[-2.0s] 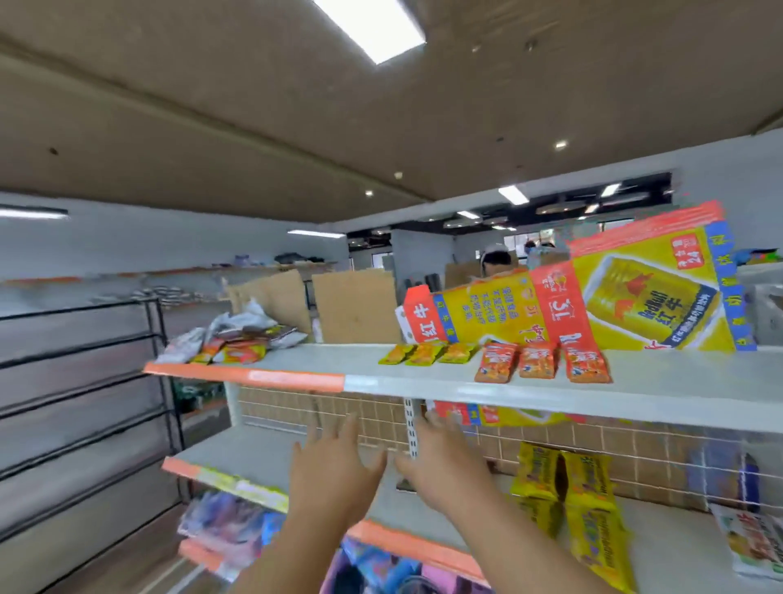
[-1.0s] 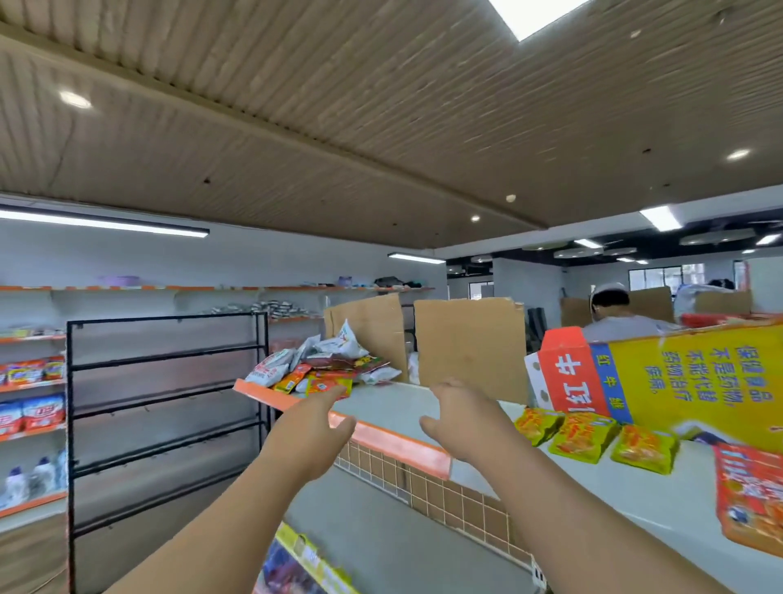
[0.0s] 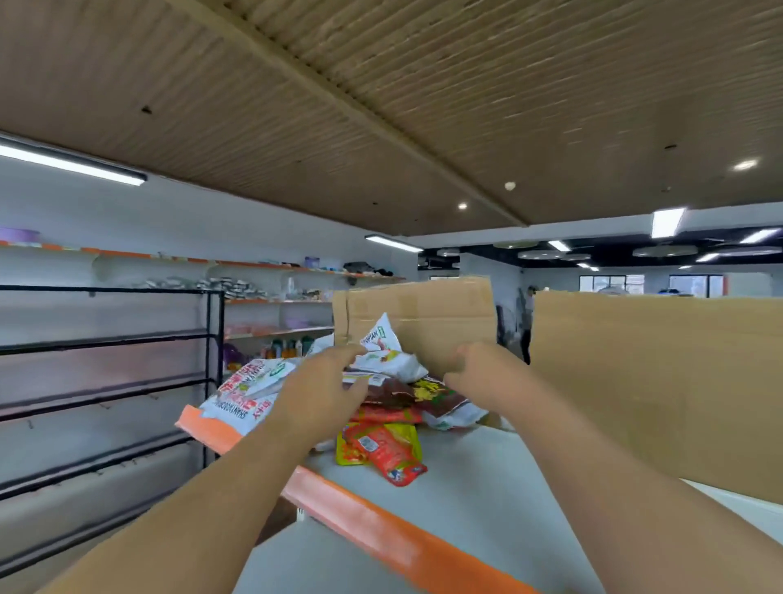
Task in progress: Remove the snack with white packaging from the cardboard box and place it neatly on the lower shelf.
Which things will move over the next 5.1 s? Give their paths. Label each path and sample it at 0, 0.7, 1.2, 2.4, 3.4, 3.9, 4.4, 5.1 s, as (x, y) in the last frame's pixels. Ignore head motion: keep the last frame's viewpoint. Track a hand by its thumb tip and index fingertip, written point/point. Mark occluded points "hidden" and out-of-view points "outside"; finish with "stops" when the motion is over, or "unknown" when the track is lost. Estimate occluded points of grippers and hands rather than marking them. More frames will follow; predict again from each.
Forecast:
white snack packet: hidden (283, 372) (287, 361) (638, 516) (650, 545) (601, 524) (616, 535) (623, 546)
white snack packet: (394, 365) (368, 361) (379, 352) (760, 545) outside (725, 552) (735, 575) (696, 576)
left hand: (363, 376)/(367, 344) (286, 371)/(291, 352) (268, 347)/(271, 354) (612, 435)/(625, 451) (677, 518)/(659, 517) (586, 488)/(590, 495) (601, 499)/(610, 505) (628, 527)/(626, 498)
right hand: (449, 378)/(456, 375) (402, 370)/(397, 361) (430, 333)/(422, 338) outside (731, 537)/(728, 517) (778, 501)/(708, 473) (681, 514)/(695, 497) (662, 532)/(701, 545)

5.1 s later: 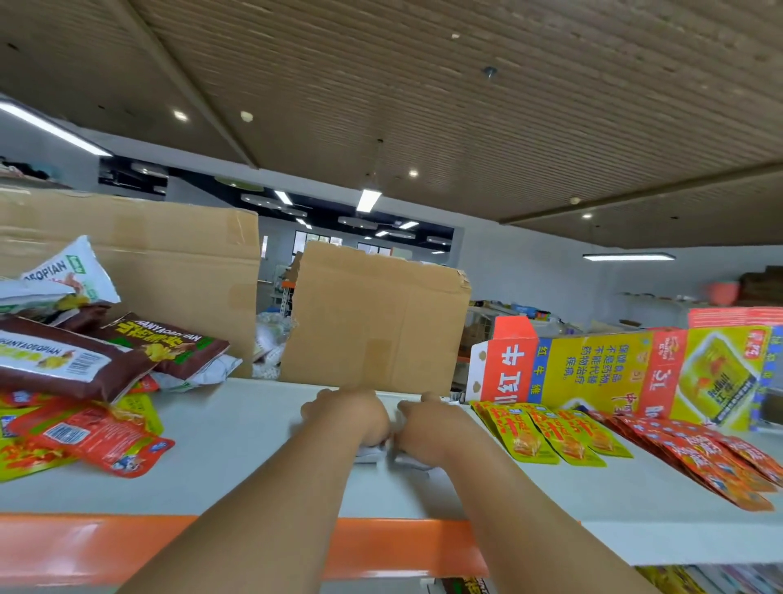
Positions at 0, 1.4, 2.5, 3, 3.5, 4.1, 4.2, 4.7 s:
white snack packet: (368, 449) outside outside outside (709, 590) (701, 593) (700, 593) (707, 590)
white snack packet: (414, 453) outside outside outside outside outside stops
left hand: (376, 435)/(369, 413) outside outside outside outside/(718, 567) outside/(707, 571) outside/(705, 566) outside/(722, 575)
right hand: (398, 431)/(413, 432) outside outside outside outside outside outside outside

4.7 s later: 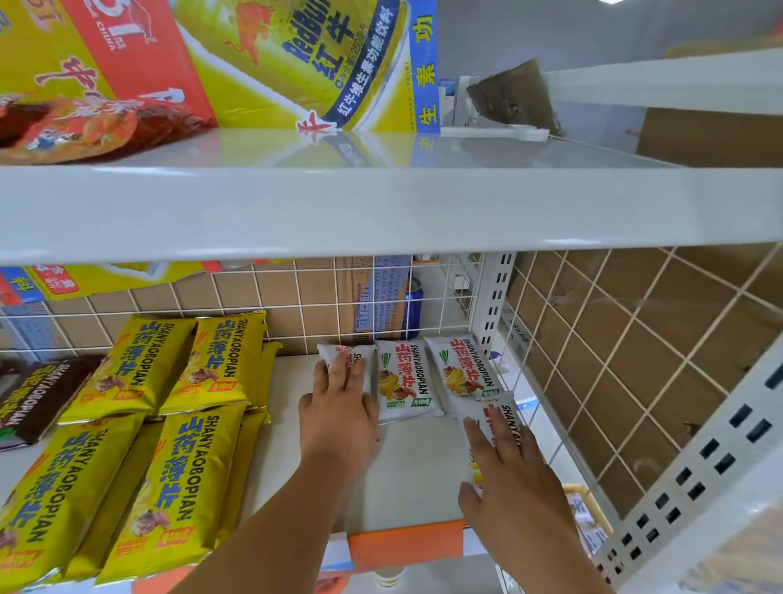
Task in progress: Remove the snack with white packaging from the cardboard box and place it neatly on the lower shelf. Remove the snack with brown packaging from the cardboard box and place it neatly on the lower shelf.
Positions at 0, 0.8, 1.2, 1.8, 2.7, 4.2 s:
white snack packet: (345, 372) (331, 372) (330, 378) (327, 381) (327, 381) hidden
left hand: (369, 391)/(359, 355) (365, 396)/(352, 358) (383, 411)/(371, 374) (372, 506)/(350, 419) unknown
right hand: (461, 475)/(471, 409) (467, 478)/(474, 412) (467, 476)/(473, 412) (432, 489)/(458, 410) unknown

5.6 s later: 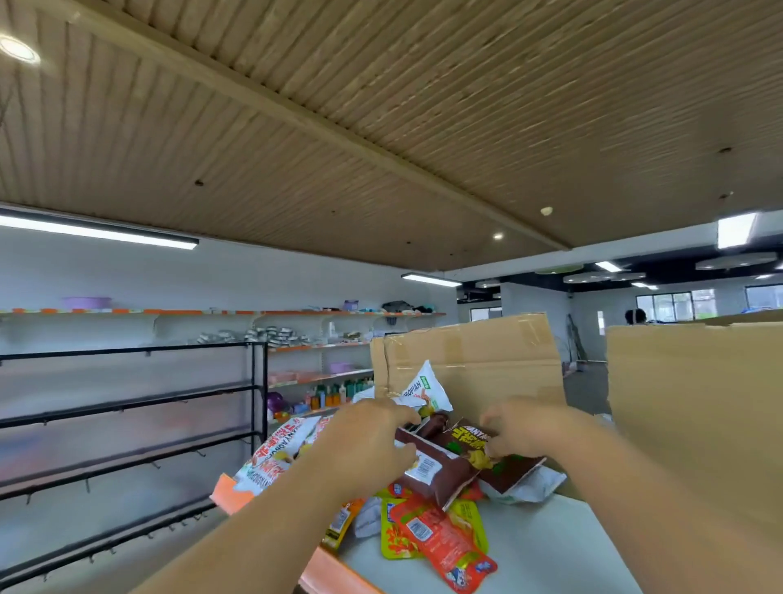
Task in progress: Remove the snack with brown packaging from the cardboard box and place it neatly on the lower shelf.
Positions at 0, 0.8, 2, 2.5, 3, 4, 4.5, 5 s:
brown snack packet: (426, 467) (426, 447) (659, 584) outside outside (638, 582) (636, 574) (633, 567)
brown snack packet: (487, 452) (491, 428) outside outside outside outside outside outside
left hand: (412, 440)/(421, 414) (423, 447)/(437, 437) (725, 549)/(722, 514) outside/(729, 579) (645, 536)/outside (671, 522)/(698, 529) unknown
right hand: (487, 449)/(493, 434) (483, 424)/(493, 429) outside outside outside outside outside outside

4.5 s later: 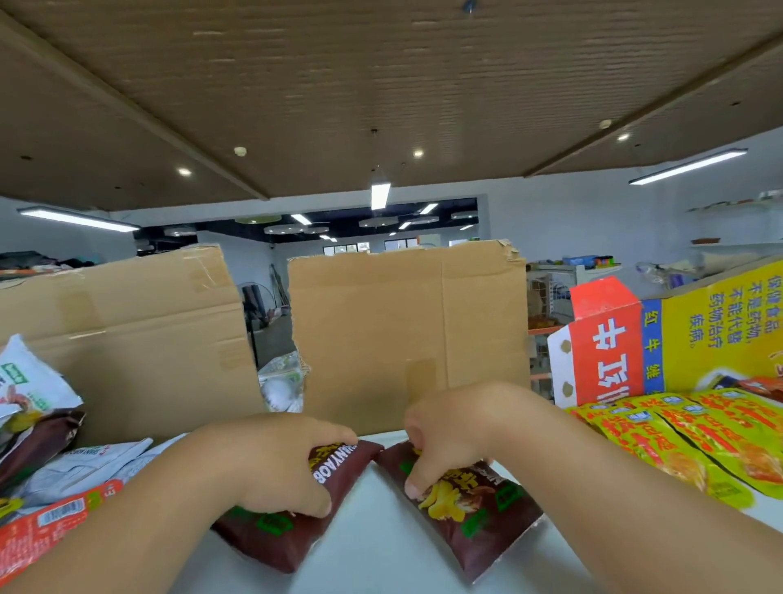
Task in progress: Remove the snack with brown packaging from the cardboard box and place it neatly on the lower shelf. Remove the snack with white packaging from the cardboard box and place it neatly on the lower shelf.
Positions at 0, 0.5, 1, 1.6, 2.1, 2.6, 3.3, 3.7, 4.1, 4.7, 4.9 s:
brown snack packet: (315, 498) (316, 493) (330, 476) outside hidden outside outside outside outside outside outside
brown snack packet: (462, 502) (459, 493) (461, 490) hidden hidden outside outside outside outside outside outside
right hand: (407, 491)/(443, 460) (428, 518)/(420, 443) (432, 472)/(415, 428) unknown

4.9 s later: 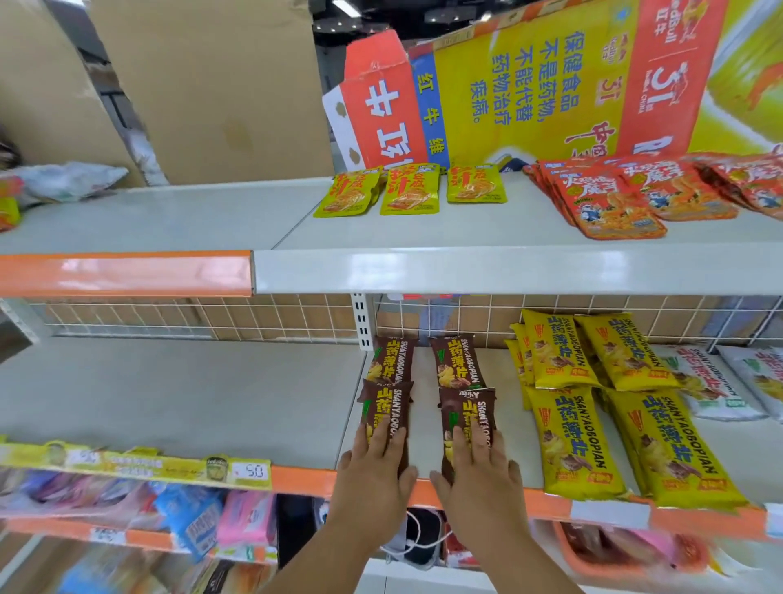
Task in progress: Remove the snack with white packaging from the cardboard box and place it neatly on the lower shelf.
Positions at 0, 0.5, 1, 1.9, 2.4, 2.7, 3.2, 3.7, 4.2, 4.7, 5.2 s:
brown snack packet: (384, 424) (364, 446) hidden hidden hidden hidden hidden hidden hidden hidden hidden
brown snack packet: (469, 430) (466, 468) hidden hidden hidden hidden hidden hidden hidden hidden hidden
white snack packet: hidden outside outside outside outside outside outside outside outside outside (104, 216)
white snack packet: (67, 181) (67, 181) (67, 181) (67, 181) (67, 181) (67, 181) (67, 181) (63, 184) (73, 166) (131, 141) (192, 207)
left hand: (411, 460)/(400, 421) (308, 485)/(305, 432) outside outside outside outside outside outside outside outside (148, 165)/(151, 169)
right hand: (432, 468)/(459, 423) (362, 475)/(371, 431) outside outside (33, 106)/(33, 111) (31, 116)/(43, 118) (37, 157)/(54, 155) (80, 190)/(72, 175) (88, 143)/(68, 134) (142, 106)/(142, 112) (168, 161)/(198, 172)

